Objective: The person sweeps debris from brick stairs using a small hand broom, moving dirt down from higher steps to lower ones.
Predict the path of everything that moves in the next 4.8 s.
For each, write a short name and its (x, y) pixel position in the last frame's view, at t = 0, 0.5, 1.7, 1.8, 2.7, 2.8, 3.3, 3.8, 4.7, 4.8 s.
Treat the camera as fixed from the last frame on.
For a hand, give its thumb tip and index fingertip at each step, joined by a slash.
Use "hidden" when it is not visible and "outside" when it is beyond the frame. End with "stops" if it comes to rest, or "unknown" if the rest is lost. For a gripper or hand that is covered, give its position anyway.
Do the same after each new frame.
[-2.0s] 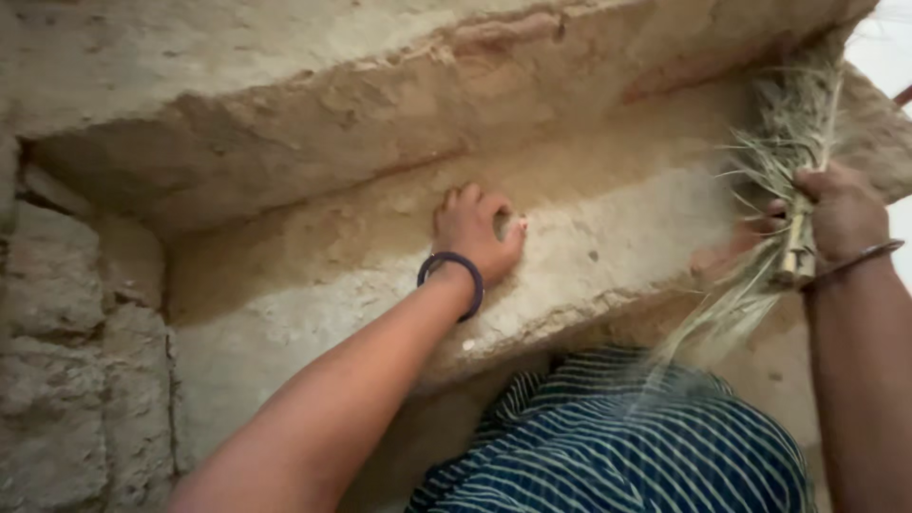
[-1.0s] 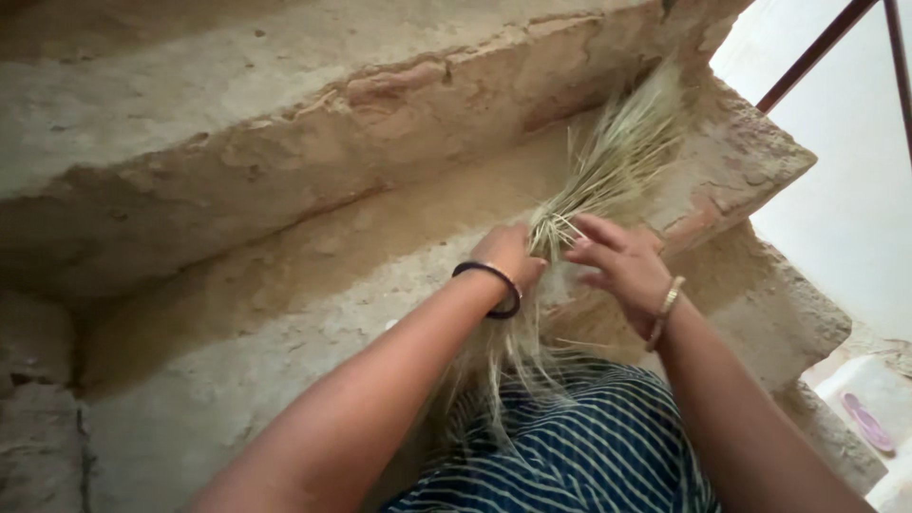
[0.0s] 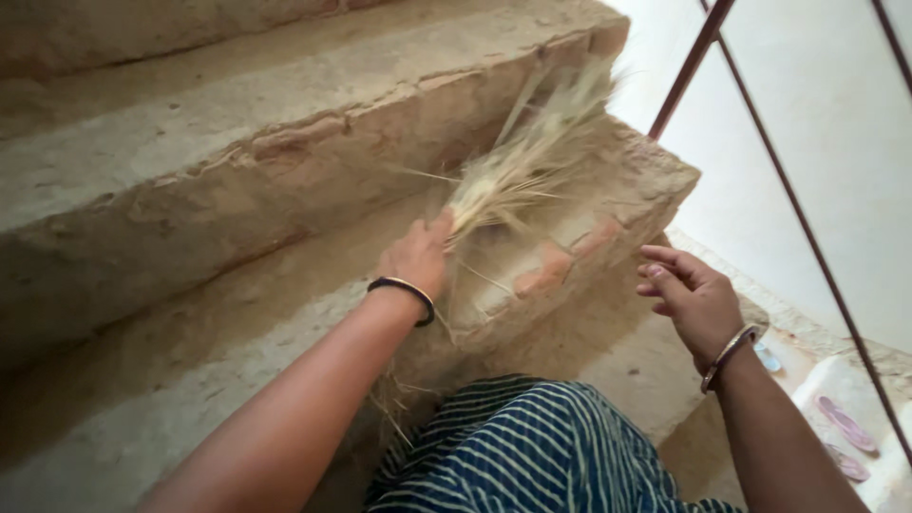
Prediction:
dried palm-leaf hand broom: (484, 195) (479, 217) (501, 222) (539, 246) (501, 251) (501, 246) (455, 239) (479, 232) (522, 225) (532, 229)
left hand: (441, 245)/(444, 216) (467, 253)/(467, 225) (503, 249)/(498, 232) (523, 269)/(519, 257) (463, 289)/(467, 262) (451, 286)/(452, 250) (424, 289)/(427, 263) (470, 276)/(468, 254) (506, 266)/(499, 244) (521, 287)/(515, 261)
right hand: (654, 272)/(644, 253) (656, 283)/(647, 265) (670, 286)/(664, 265) (672, 287)/(666, 267) (676, 293)/(670, 273) (675, 294)/(669, 274) (674, 297)/(668, 276) (673, 295)/(668, 273) (664, 292)/(660, 272) (657, 293)/(652, 274)

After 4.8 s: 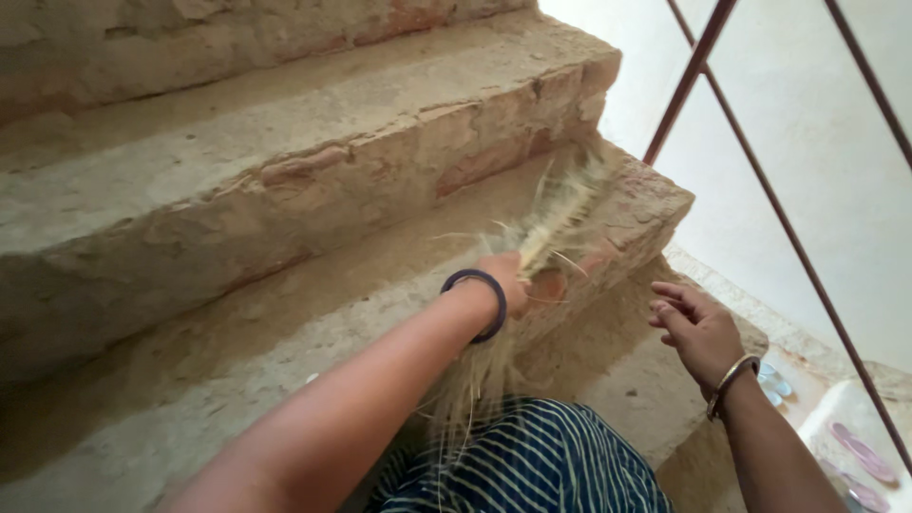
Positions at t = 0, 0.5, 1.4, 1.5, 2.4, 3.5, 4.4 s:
dried palm-leaf hand broom: (537, 245) (627, 263) (684, 287) (627, 299) (672, 296) (653, 300) (587, 306)
left hand: (526, 301)/(521, 276) (615, 337)/(603, 308) (491, 335)/(465, 283) stops
right hand: (660, 306)/(655, 288) (605, 278)/(611, 261) (694, 311)/(688, 288) (666, 333)/(661, 309) (687, 315)/(695, 281) (667, 335)/(673, 303) (702, 386)/(692, 344)

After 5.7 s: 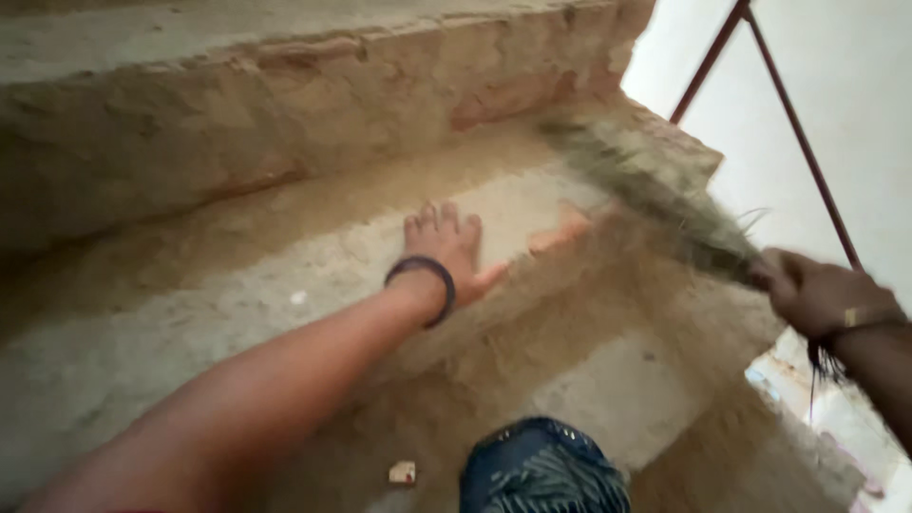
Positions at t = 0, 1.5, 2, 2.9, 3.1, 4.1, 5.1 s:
dried palm-leaf hand broom: (677, 211) (585, 176) (664, 177) (317, 333) (510, 248) (684, 214) (722, 246)
left hand: (506, 262)/(472, 209) (498, 234)/(461, 187) (502, 252)/(473, 191) (130, 228)/(114, 244) (208, 258)/(189, 262) (349, 261)/(286, 224) (418, 244)/(374, 218)
right hand: (750, 269)/(759, 244) (698, 225)/(693, 200) (707, 240)/(701, 209) (476, 349)/(433, 302) (585, 320)/(551, 268) (718, 267)/(711, 224) (747, 286)/(732, 267)

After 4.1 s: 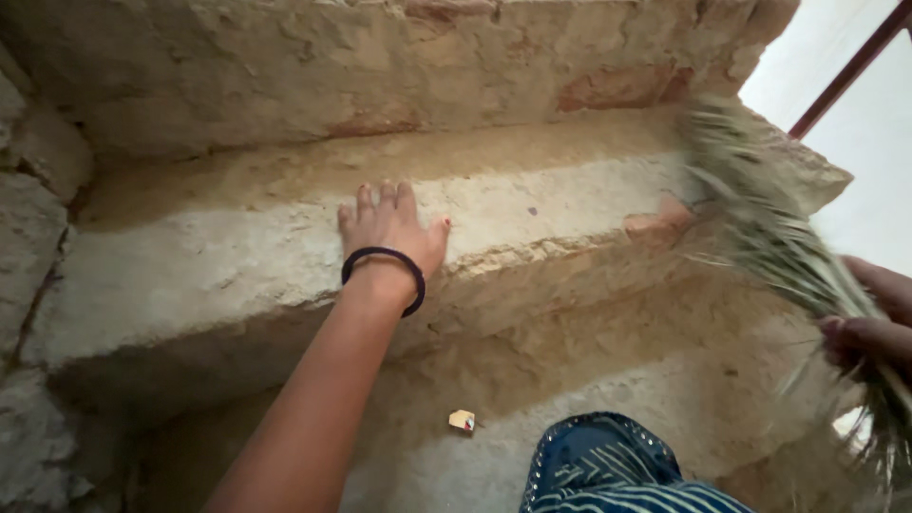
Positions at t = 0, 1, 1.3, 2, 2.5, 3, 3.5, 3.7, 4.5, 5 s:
dried palm-leaf hand broom: (791, 249) (835, 278) (792, 271) (823, 262) (747, 205) (736, 207) (760, 271) (773, 260) (384, 267) (436, 217)
left hand: (446, 221)/(399, 179) (511, 219)/(475, 189) (509, 222)/(473, 195) (507, 228)/(467, 195) (510, 228)/(474, 194) (504, 231)/(468, 195) (506, 236)/(472, 188) (482, 214)/(455, 170) (223, 149)/(204, 136) (282, 154)/(263, 138)
right hand: (823, 309)/(821, 266) (861, 321)/(843, 304) (868, 326)/(858, 309) (775, 284)/(770, 274) (763, 217)/(759, 220) (756, 235)/(754, 230) (802, 351)/(818, 314) (833, 393)/(849, 333) (517, 383)/(469, 311) (537, 267)/(522, 223)

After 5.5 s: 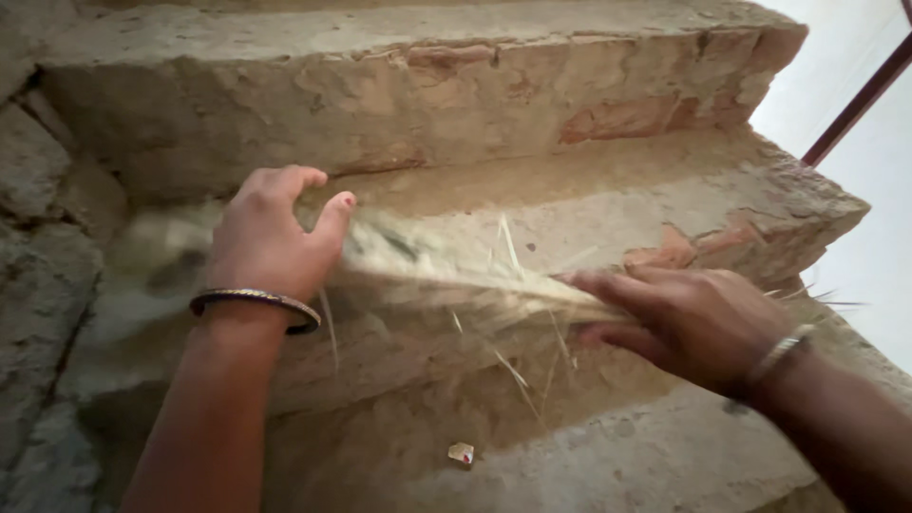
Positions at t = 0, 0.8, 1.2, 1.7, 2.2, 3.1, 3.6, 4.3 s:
dried palm-leaf hand broom: (456, 278) (448, 238) (418, 286) (409, 303) (436, 311) (462, 316) (393, 303) (384, 330)
left hand: (345, 202)/(318, 181) (304, 205)/(277, 189) (299, 235)/(249, 218) (292, 237)/(251, 221) (222, 228)/(192, 228) (208, 235)/(162, 228) (188, 227)/(145, 218) (148, 251)/(123, 215)
right hand: (594, 342)/(564, 278) (507, 275)/(502, 224) (518, 348)/(500, 283) (528, 394)/(489, 302) (534, 409)/(505, 331) (588, 444)/(578, 380) (574, 436)/(531, 354) (598, 406)/(536, 353)

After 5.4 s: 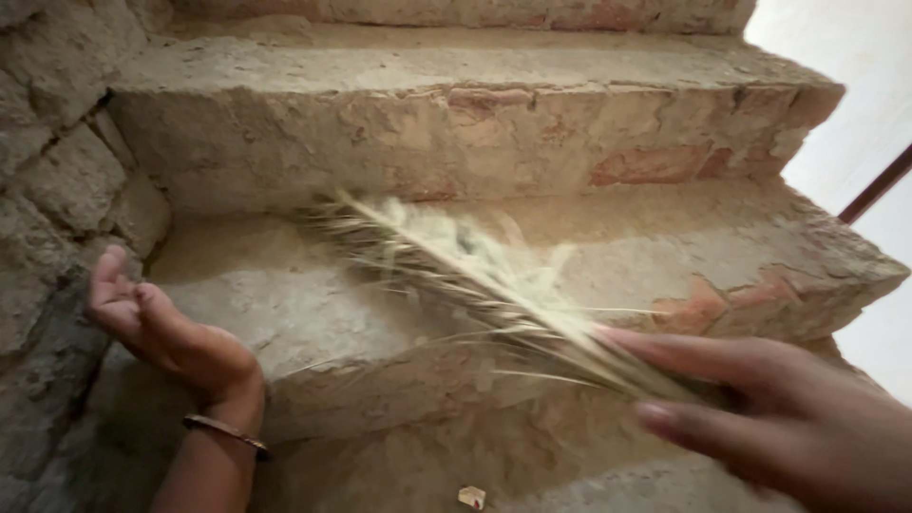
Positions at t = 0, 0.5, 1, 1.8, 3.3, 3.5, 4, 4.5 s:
dried palm-leaf hand broom: (520, 302) (412, 328) (712, 336) (718, 342) (765, 362) (703, 340) (766, 314) (801, 285)
left hand: (143, 288)/(124, 258) (183, 264)/(172, 241) (186, 266)/(181, 245) (263, 250)/(242, 234) (560, 277)/(522, 242) (565, 278)/(527, 243) (577, 268)/(543, 253) (588, 266)/(561, 243)
right hand: (637, 423)/(610, 350) (498, 423)/(466, 344) outside/(831, 417) (826, 500)/(810, 420) (838, 503)/(825, 434) (808, 511)/(785, 440) (794, 376)/(793, 342) (817, 312)/(813, 313)

